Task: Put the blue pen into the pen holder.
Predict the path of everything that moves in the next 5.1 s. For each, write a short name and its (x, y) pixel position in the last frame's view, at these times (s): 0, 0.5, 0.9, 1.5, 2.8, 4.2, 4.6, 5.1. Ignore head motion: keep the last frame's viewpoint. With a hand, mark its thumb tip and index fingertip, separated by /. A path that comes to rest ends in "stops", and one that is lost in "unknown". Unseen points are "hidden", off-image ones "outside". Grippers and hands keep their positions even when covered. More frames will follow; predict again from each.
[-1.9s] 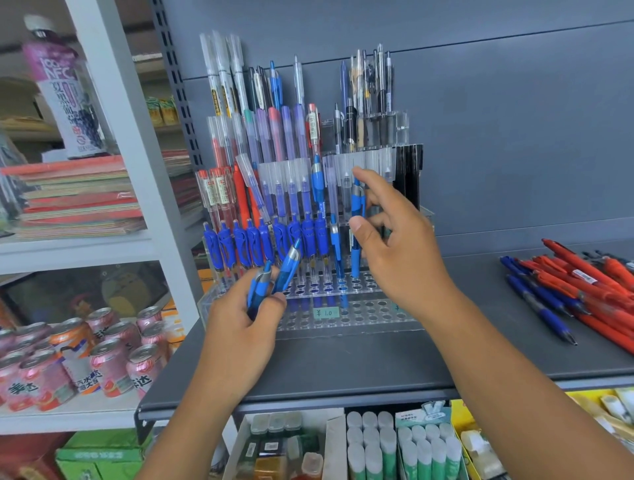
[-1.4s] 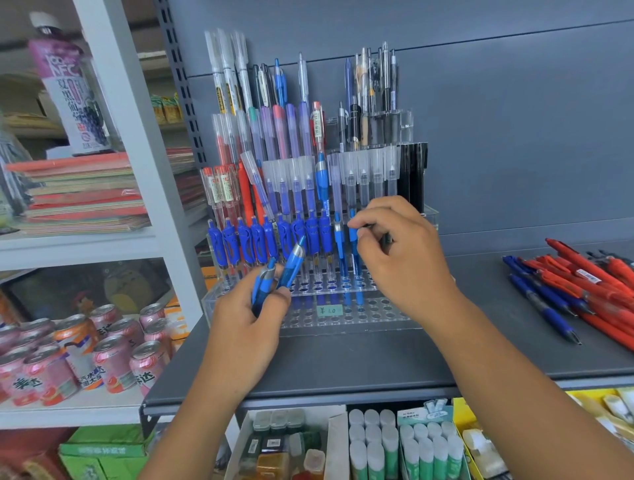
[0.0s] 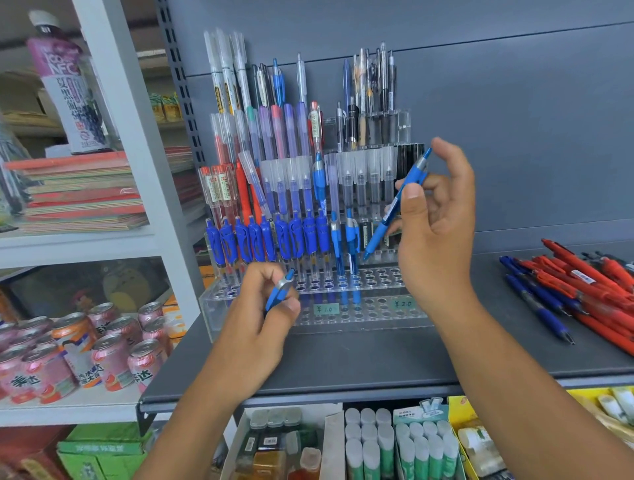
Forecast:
light blue gel pen: (397, 204) (377, 224) (369, 238) (366, 251) stops
light blue gel pen: (277, 295) (279, 278) (284, 268) (282, 266) (399, 214) (378, 246) stops
left hand: (296, 301)/(288, 293) (295, 288)/(285, 291) (287, 280)/(297, 273) (287, 281)/(295, 275) (295, 285)/(279, 312) (287, 282)/(273, 307) (288, 281)/(272, 307) (285, 277)/(272, 301)
right hand: (413, 179)/(434, 140) (378, 203)/(379, 168) (368, 219)/(363, 192) (368, 227)/(357, 207) (400, 181)/(404, 139) (375, 215)/(368, 191) (377, 229)/(371, 206) (387, 237)/(381, 195)

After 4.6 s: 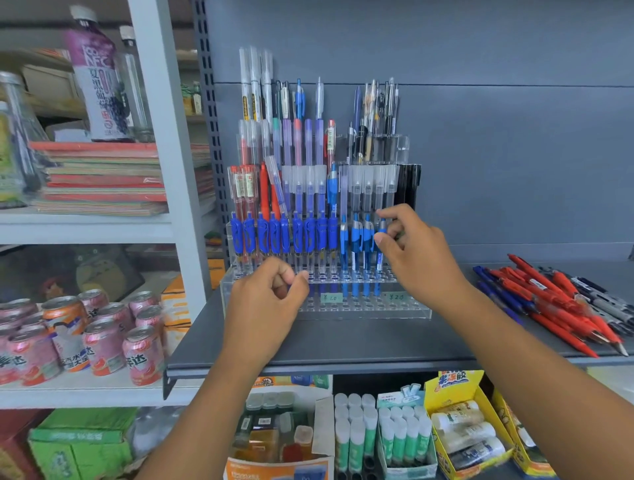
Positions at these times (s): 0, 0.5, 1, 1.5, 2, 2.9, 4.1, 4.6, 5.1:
dark blue click pen: (498, 301) (498, 301) hidden hidden hidden hidden (527, 233) (478, 247) (453, 269)
dark blue click pen: hidden hidden hidden hidden hidden hidden (498, 244) (453, 252) (423, 249)
dark blue click pen: hidden hidden hidden hidden hidden hidden (493, 252) (451, 256) (415, 259)
left hand: (303, 270)/(291, 291) (303, 266)/(291, 286) (332, 264)/(329, 272) (480, 292)/(466, 263) (536, 301)/(503, 294) (504, 292)/(502, 298) (492, 262)/(499, 259) (470, 253)/(480, 241) (440, 257)/(444, 256)
right hand: (380, 233)/(376, 213) (390, 239)/(386, 204) (425, 267)/(425, 230) (514, 277)/(513, 250) (579, 287)/(571, 283) (567, 271)/(557, 269) (528, 225)/(527, 202) (471, 210)/(458, 202) (435, 214)/(427, 194)

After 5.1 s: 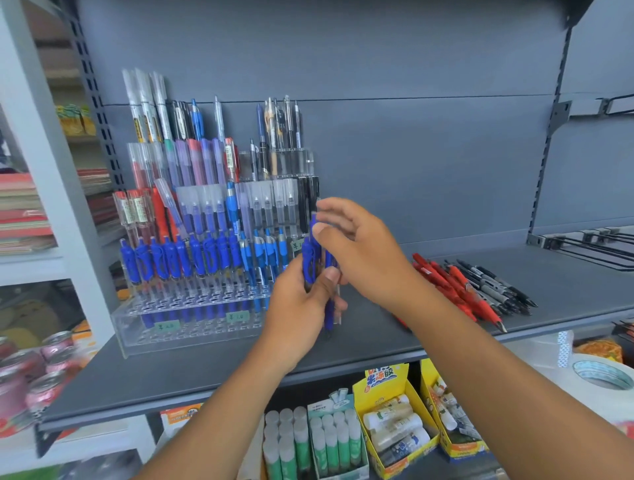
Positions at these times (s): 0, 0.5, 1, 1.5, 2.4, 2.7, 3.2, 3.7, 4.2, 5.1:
dark blue click pen: (329, 277) (285, 274) (292, 229) (300, 225) (293, 253) stops
dark blue click pen: (315, 259) (268, 254) (254, 262) (249, 273) (253, 276) (244, 273) (245, 270) (242, 265) (287, 234) (312, 228)
dark blue click pen: (308, 269) (259, 270) (243, 280) (239, 293) (243, 297) (236, 294) (237, 292) (228, 287) (236, 287) (256, 273)
left hand: (329, 265)/(336, 263) (283, 270)/(289, 262) (266, 268)/(262, 263) (259, 280)/(248, 302) (263, 283)/(252, 307) (254, 278)/(249, 283) (253, 279)/(248, 283) (245, 275)/(254, 284) (254, 276)/(240, 278) (250, 280)/(262, 289)
right hand: (317, 225)/(311, 206) (282, 243)/(280, 255) (299, 194)/(289, 192) (305, 197)/(304, 171) (295, 219)/(288, 214) (295, 218)/(287, 214) (299, 225)/(290, 221) (246, 257)/(228, 260) (294, 205)/(284, 190) (321, 208)/(311, 176)

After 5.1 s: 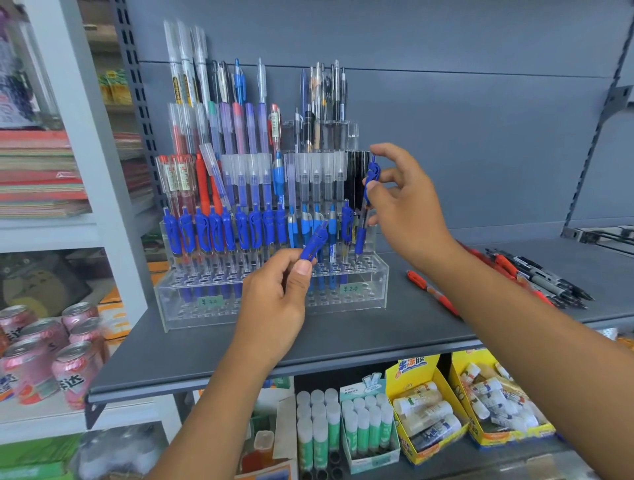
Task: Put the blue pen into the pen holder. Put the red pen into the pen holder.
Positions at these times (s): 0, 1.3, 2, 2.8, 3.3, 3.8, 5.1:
dark blue click pen: (367, 206) (357, 233) stops
dark blue click pen: (311, 249) (306, 244) (370, 192) (369, 230) stops
bunch of red pens: (490, 272) (490, 272) (490, 272) (490, 272) (490, 272) (490, 272) (528, 289)
left hand: (307, 257)/(316, 267) (305, 253)/(310, 270) (325, 271)/(314, 262) (324, 274)/(311, 273) (316, 268)/(295, 260) (411, 274)/(380, 243) (506, 271)/(493, 298)
right hand: (377, 184)/(371, 149) (319, 235)/(314, 240) (374, 169)/(381, 148) (371, 211)/(364, 191) (380, 223)/(371, 194) (465, 272)/(458, 247) (553, 258)/(540, 247)

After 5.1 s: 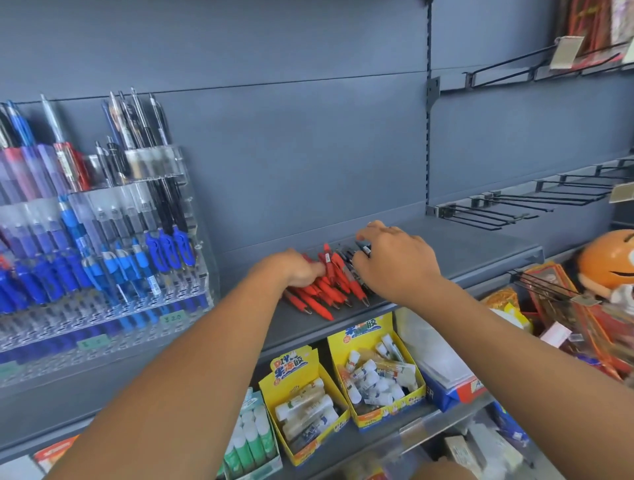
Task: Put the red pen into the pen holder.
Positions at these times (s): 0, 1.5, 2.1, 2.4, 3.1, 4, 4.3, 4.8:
bunch of red pens: (317, 287) (286, 283) (252, 248) (235, 249) (223, 254) (145, 289) (12, 320) outside
slim solid red pen: hidden hidden hidden hidden hidden (198, 289) (96, 311) outside
left hand: (326, 268)/(318, 296) (300, 269)/(296, 256) (278, 244)/(278, 238) (273, 244)/(276, 237) (273, 266)/(264, 258) (207, 277)/(201, 273) (102, 299)/(105, 298) outside
right hand: (360, 249)/(358, 239) (323, 251)/(322, 240) (274, 181)/(284, 146) (250, 192)/(244, 187) (218, 203)/(217, 200) (177, 199)/(194, 226) (114, 231)/(131, 256) outside

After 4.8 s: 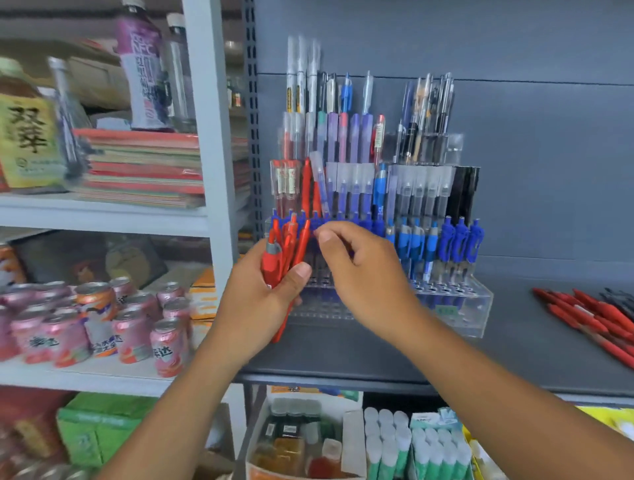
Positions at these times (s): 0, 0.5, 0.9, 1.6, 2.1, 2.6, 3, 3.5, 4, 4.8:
bunch of red pens: (280, 264) (239, 265) (234, 267) (250, 271) (257, 273) (249, 269) stops
slim solid red pen: (295, 272) (257, 274) (271, 210) (279, 217) (275, 228) (275, 231) (270, 243) stops
red pen with clear barrel: hidden hidden (249, 255) (271, 260) (274, 271) (266, 264) (266, 263) (265, 260) (288, 233) (306, 220)
left hand: (305, 260)/(304, 256) (273, 259)/(269, 253) (266, 271)/(264, 261) (270, 278)/(262, 282) (269, 293)/(256, 294) (267, 282)/(259, 276) (266, 280)/(257, 280) (278, 269)/(268, 265) (279, 271)/(273, 264) (271, 265)/(269, 269)
right hand: (324, 229)/(309, 236) (261, 243)/(255, 247) (283, 175)/(283, 170) (282, 207)/(286, 171) (276, 228)/(272, 195) (276, 230)/(275, 195) (273, 234)/(267, 203) (277, 233)/(264, 222) (297, 216)/(292, 186) (316, 200)/(323, 161)

